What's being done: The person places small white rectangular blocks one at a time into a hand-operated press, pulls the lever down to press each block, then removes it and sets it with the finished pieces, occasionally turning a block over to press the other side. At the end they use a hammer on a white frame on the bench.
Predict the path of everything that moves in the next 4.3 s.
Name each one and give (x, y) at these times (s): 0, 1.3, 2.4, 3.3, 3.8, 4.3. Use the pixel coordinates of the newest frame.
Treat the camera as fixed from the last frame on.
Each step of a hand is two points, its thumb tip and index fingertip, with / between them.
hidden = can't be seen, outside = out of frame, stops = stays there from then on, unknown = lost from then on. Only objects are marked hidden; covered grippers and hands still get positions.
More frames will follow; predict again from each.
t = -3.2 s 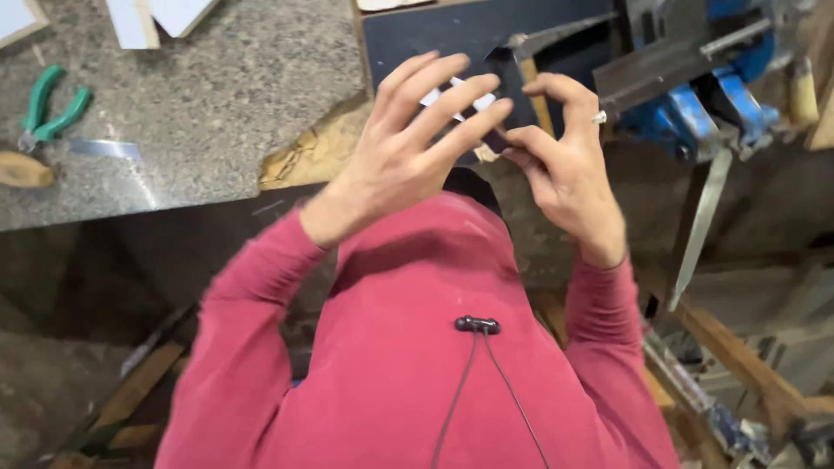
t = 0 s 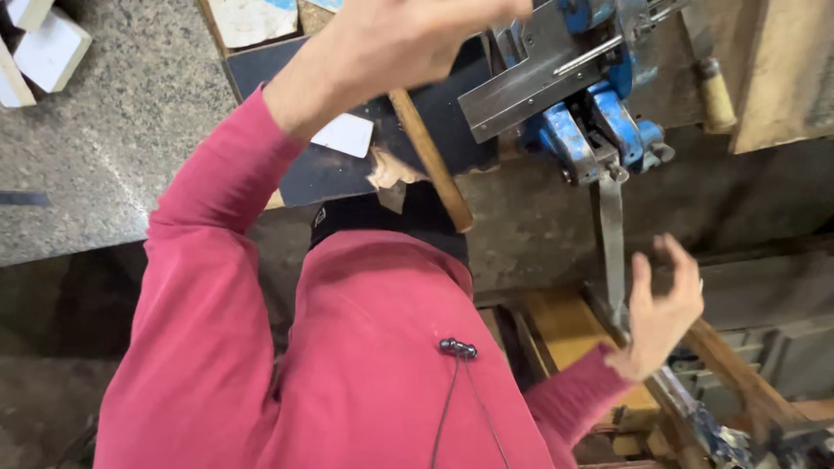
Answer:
white-faced wooden block: (343, 133) (372, 98) (268, 168) (310, 144) (319, 172) (391, 134)
bent dark steel strip: hidden (160, 114) (198, 142) (275, 117) (291, 140) (317, 118)
right hand: (633, 258)/(659, 244) (362, 144)/(348, 102) (264, 210)/(233, 181) (341, 185)/(371, 121) (362, 207)/(389, 151) (420, 140)/(391, 108)

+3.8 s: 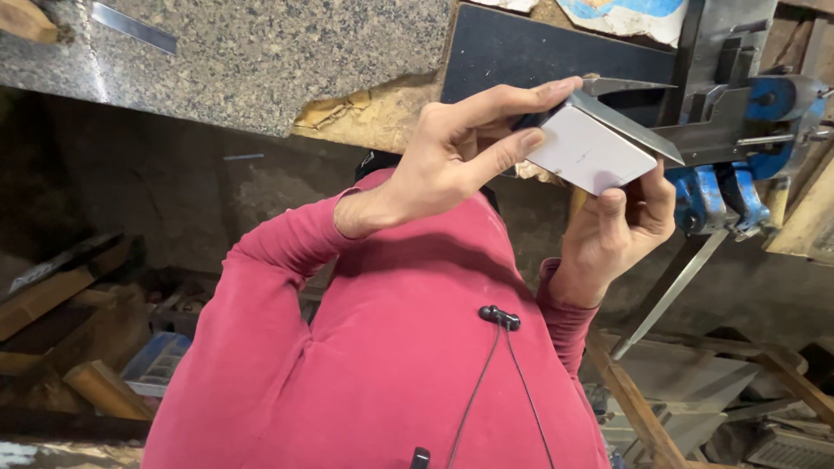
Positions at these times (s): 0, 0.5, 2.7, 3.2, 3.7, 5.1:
white-faced wooden block: (589, 151) (541, 139) (511, 97) stops
bent dark steel strip: (610, 117) (539, 101) hidden hidden hidden (430, 26)
steel lever of the blue press: (671, 292) (671, 292) (624, 309) (623, 301) (671, 283) (664, 283)
left hand: (526, 142)/(551, 98) (502, 108)/(516, 98) unknown
right hand: (612, 194)/(645, 158) (581, 155)/(555, 118) (607, 354)/(615, 367) (599, 340)/(607, 347) (629, 305)/(657, 310) (511, 126)/(524, 84)

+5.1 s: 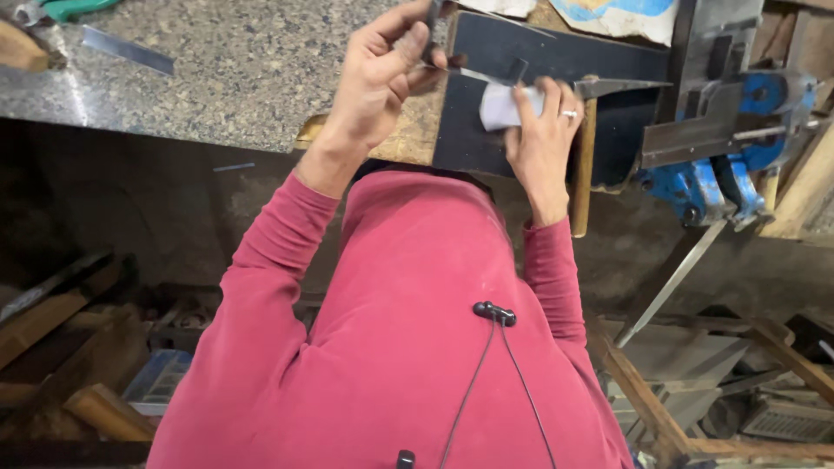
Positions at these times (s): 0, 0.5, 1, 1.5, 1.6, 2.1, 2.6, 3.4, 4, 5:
white-faced wooden block: (511, 107) (570, 98) (529, 121) (527, 115) (516, 101) (549, 123) (579, 132) (492, 125) (494, 138) (557, 188)
bent dark steel strip: (435, 39) (438, 44) (518, 75) (510, 77) (502, 64) (563, 86) (584, 102) (499, 107) (521, 141) (550, 162)
left hand: (418, 27)/(440, 8) (419, 39)/(438, 12) (483, 110)/(500, 74) (491, 131)/(500, 74) (484, 108)/(493, 58) (499, 128)/(502, 59) (521, 173)/(529, 114) (457, 133)/(480, 105) (454, 153)/(480, 119) (511, 183)/(522, 182)
right hand: (512, 129)/(524, 87) (550, 123)/(590, 84) (517, 141)/(537, 109) (500, 145)/(518, 102) (490, 152)/(522, 101) (581, 155)/(605, 136) (561, 166)/(637, 111) (492, 154)/(506, 119) (501, 164)/(523, 126) (571, 196)/(611, 148)

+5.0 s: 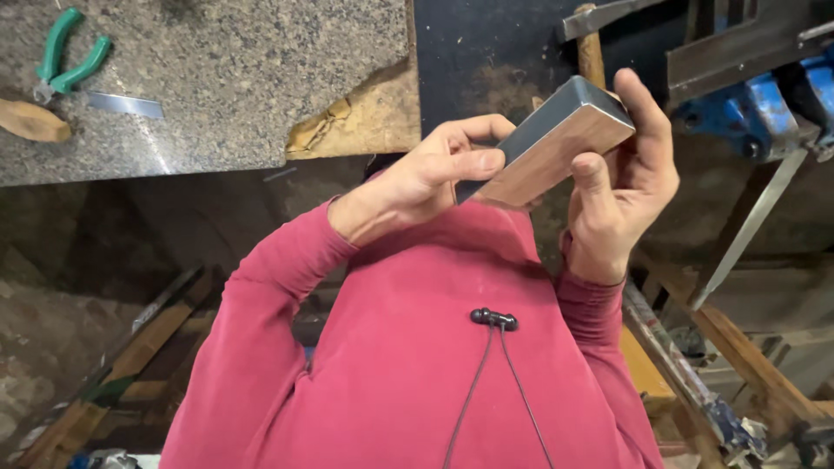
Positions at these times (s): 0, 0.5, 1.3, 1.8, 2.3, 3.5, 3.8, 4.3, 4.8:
white-faced wooden block: (554, 154) (566, 162) (503, 96) (498, 143) (493, 172) (546, 167) (541, 169) (527, 166) (527, 167)
bent dark steel strip: (545, 121) (550, 136) (519, 40) (503, 93) (498, 119) (555, 135) (555, 138) (543, 139) (546, 138)
left hand: (494, 159)/(518, 151) (505, 181)/(530, 160) (475, 109)/(474, 61) (475, 135)/(472, 82) (465, 146)/(473, 115) (481, 165)/(484, 120) (479, 166)/(485, 126) (476, 138)/(465, 136) (459, 128)/(478, 127)
right hand: (576, 160)/(630, 83) (588, 176)/(657, 95) (543, 96)/(538, 61) (523, 155)/(531, 114) (517, 182)/(521, 133) (585, 188)/(610, 162) (580, 189)/(601, 161) (565, 192)/(588, 172) (571, 190)/(590, 170)

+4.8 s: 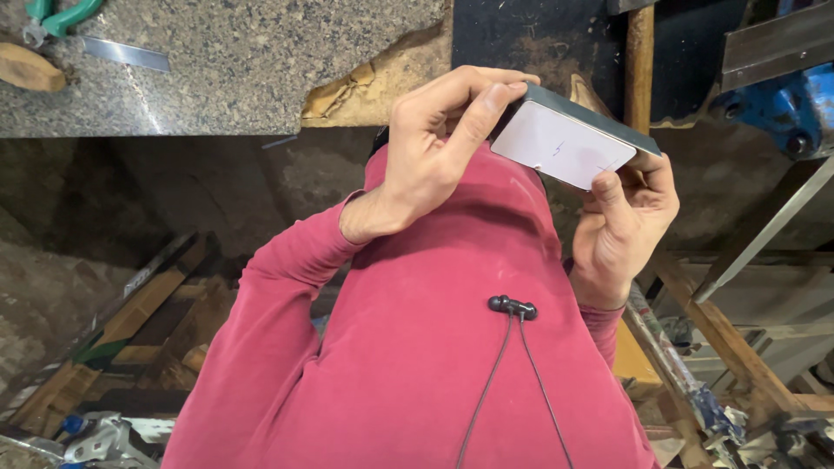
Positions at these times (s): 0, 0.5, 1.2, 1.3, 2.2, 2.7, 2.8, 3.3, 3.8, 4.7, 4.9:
white-faced wooden block: (563, 145) (574, 150) (621, 134) (607, 117) (608, 217) (600, 213) (602, 209) (596, 200) (571, 155) (559, 46) outside
bent dark steel strip: (586, 115) (588, 119) (624, 112) (624, 112) (579, 166) (571, 170) (573, 166) (566, 160) (533, 167) (548, 83) (557, 74)
left hand: (498, 98)/(517, 98) (522, 129)/(510, 108) (540, 184)/(524, 169) (542, 183)/(526, 175) (509, 203)/(541, 202) (504, 221)/(531, 215) (498, 223)/(532, 212) (487, 223)/(533, 207) (474, 157)/(510, 151) (507, 89)/(514, 81) (509, 82)/(517, 72)
right hand: (605, 171)/(624, 152) (609, 177)/(638, 154) (567, 172)/(667, 102) (552, 153)/(663, 91) (558, 230)/(569, 174) (553, 230)/(551, 179) (556, 217)/(553, 175) (553, 212)/(547, 170) (536, 189)/(548, 109) (614, 71)/(580, 50) (617, 65)/(575, 47)

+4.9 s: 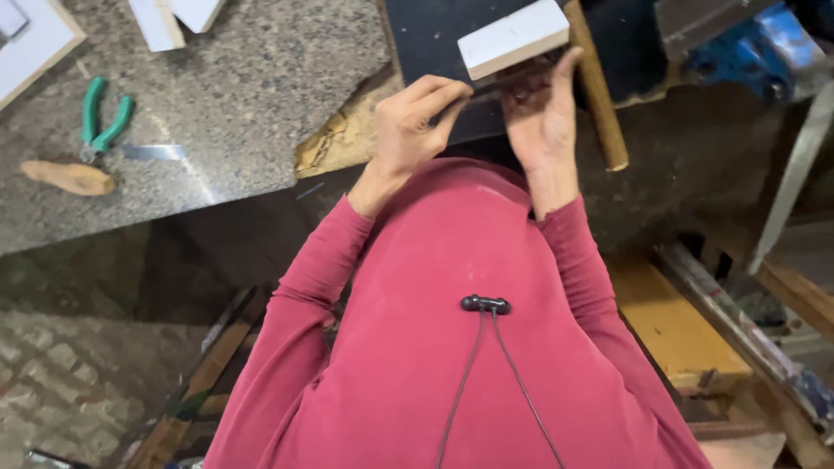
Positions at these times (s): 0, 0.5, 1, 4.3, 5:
bent dark steel strip: (515, 81) (550, 25) hidden hidden (481, 15)
steel lever of the blue press: (795, 176) (795, 176) (755, 183) (730, 184) (774, 187)
left hand: (464, 100)/(468, 91) (495, 61)/(502, 49) unknown
right hand: (576, 56)/(534, 50) (601, 85)/(592, 66) (734, 252)/(755, 259) (742, 245)/(768, 239) (520, 46)/outside

